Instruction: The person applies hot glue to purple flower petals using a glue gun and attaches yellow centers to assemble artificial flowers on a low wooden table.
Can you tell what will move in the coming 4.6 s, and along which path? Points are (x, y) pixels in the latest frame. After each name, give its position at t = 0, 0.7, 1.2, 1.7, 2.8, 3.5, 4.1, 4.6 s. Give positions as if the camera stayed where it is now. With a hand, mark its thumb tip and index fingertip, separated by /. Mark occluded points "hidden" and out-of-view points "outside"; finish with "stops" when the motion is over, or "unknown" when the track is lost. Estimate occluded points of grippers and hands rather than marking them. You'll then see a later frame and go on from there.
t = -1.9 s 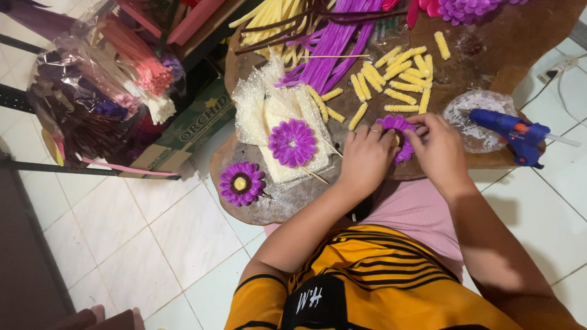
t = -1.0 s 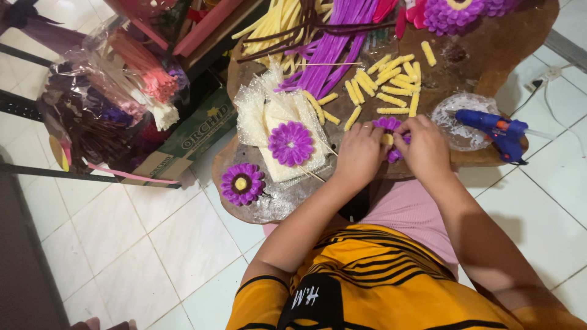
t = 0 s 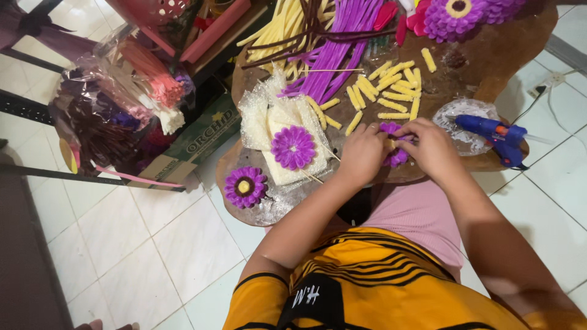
purple flower with yellow and brown center: (393, 144) (390, 143) (391, 145) (391, 143) (396, 195) (392, 187) (383, 190) (382, 185)
left hand: (387, 149)/(383, 140) (384, 156)/(382, 139) (383, 156)/(381, 143) (401, 175)/(392, 142) (390, 186)/(381, 191) (340, 172)/(395, 183) (375, 186)/(385, 162) (375, 199)/(379, 174)
right hand: (398, 145)/(398, 136) (391, 145)/(396, 138) (394, 140)/(397, 138) (410, 152)/(397, 145) (399, 185)/(393, 174) (396, 196)/(401, 189) (379, 203)/(383, 189) (376, 195)/(377, 189)

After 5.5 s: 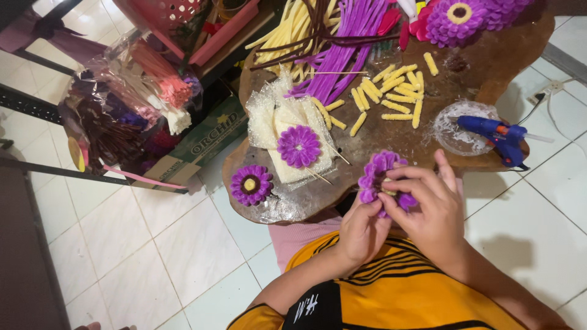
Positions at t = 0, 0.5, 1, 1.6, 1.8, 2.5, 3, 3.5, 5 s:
purple flower with yellow and brown center: (387, 184) (385, 184) (388, 185) (385, 185) (386, 183) (378, 155) stops
left hand: (380, 203)/(382, 171) (371, 184)/(373, 154) (371, 195)/(368, 157) (381, 202)/(370, 158) (380, 200)/(373, 158) (365, 146)/(358, 122) (372, 168)/(365, 159) (373, 168)/(367, 156) (373, 163)/(372, 159)
right hand: (379, 194)/(386, 189) (376, 194)/(383, 176) (379, 193)/(391, 175) (383, 198)/(396, 174) (388, 198)/(400, 175) (403, 153)/(402, 148) (380, 158)/(376, 145) (381, 169)/(380, 155) (381, 163)/(383, 159)

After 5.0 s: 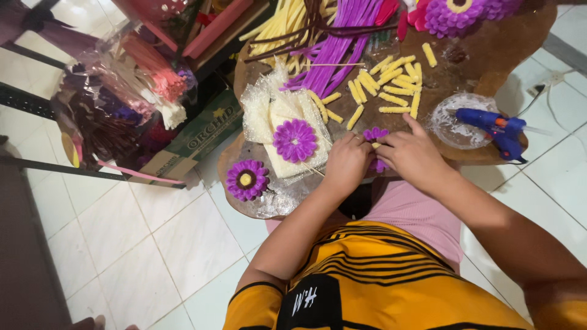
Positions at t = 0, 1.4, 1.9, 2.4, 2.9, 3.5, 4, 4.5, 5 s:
purple flower with yellow and brown center: (246, 180) (246, 180) (246, 180) (247, 180) (279, 176) (391, 140) (384, 150) (387, 163) outside
left hand: (371, 156)/(370, 152) (343, 209)/(339, 222) (319, 230)/(326, 227) (240, 177)/(227, 178) (264, 177)/(253, 165) (366, 154)/(364, 138) (364, 179)/(364, 170) (387, 169)/(383, 148) (390, 102)/(389, 78)
right hand: (379, 156)/(381, 152) (424, 168)/(414, 171) (384, 175)/(381, 161) (392, 174)/(389, 169) (409, 167)/(405, 158) (422, 161)/(423, 148) (380, 165)/(393, 127) (397, 157)/(390, 138) outside

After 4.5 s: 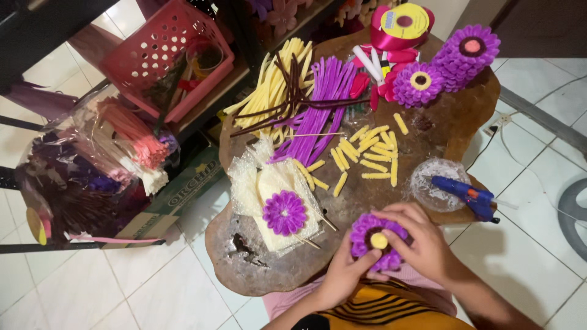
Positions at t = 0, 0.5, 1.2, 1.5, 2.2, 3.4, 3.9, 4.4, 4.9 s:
purple flower with yellow and brown center: (379, 241) (438, 80) (428, 80) stops
purple flower without a center: (285, 213) (285, 213) (285, 213) (285, 213) (285, 212) (371, 209) stops
coiled yellow pipe cleaner: (375, 176) (375, 176) (375, 176) (375, 176) (375, 176) (375, 176) (372, 179) (382, 232) (376, 234)
left hand: (380, 252)/(372, 224) (378, 198)/(373, 169) (290, 283)/(300, 272) (291, 291)/(301, 278) (275, 214)/(263, 204) (369, 210)/(359, 193) (322, 270)/(316, 260) (379, 245)/(370, 228) (339, 246)/(338, 241)
right hand: (387, 234)/(378, 215) (459, 70)/(461, 39) (458, 44)/(445, 51) (451, 107)/(436, 105) unknown

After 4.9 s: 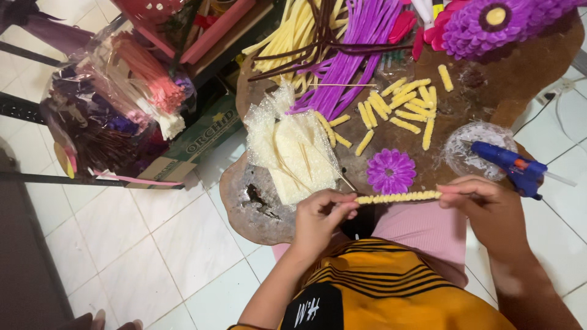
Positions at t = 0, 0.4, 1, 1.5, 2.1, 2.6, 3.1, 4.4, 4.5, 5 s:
coiled yellow pipe cleaner: (398, 197) (407, 196) (406, 204) (411, 211) (411, 256) (404, 251) (405, 243) (400, 249) (402, 250) (394, 244)
left hand: (357, 206)/(357, 200) (366, 204)/(365, 197) (376, 206)/(378, 193) (392, 212)/(393, 199) (407, 264)/(405, 255) (404, 257)/(399, 245) (398, 245)/(396, 236) (403, 260)/(398, 253) (401, 262)/(398, 253) (395, 252)/(391, 242)
right hand: (441, 195)/(438, 196) (447, 195)/(443, 195) (437, 201)/(426, 185) (417, 214)/(413, 207) (420, 260)/(418, 256) (413, 260)/(411, 254) (411, 253)/(409, 245) (406, 249)/(405, 245) (404, 253)/(408, 248) (405, 251)/(403, 247)

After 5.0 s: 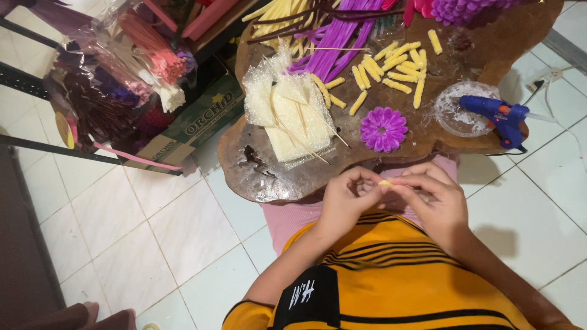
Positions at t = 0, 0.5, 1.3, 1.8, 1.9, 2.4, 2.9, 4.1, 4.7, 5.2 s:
coiled yellow pipe cleaner: (385, 183) (392, 185) (395, 184) (395, 182) (396, 178) (397, 179) (399, 172) (394, 177) stops
left hand: (385, 190)/(382, 183) (390, 190)/(386, 185) (392, 186)/(385, 182) (391, 187)/(387, 180) (390, 182)/(386, 175) (398, 187)/(393, 175) (393, 177)/(390, 172) (391, 183)/(385, 180) (391, 182)/(386, 173) (397, 185)/(390, 179)
right hand: (395, 186)/(393, 183) (398, 189)/(399, 186) (400, 186)/(399, 185) (401, 186)/(402, 181) (401, 183)/(400, 176) (403, 187)/(406, 182) (405, 180)/(405, 173) (407, 181)/(406, 177) (405, 181)/(404, 175) (404, 182)/(402, 182)

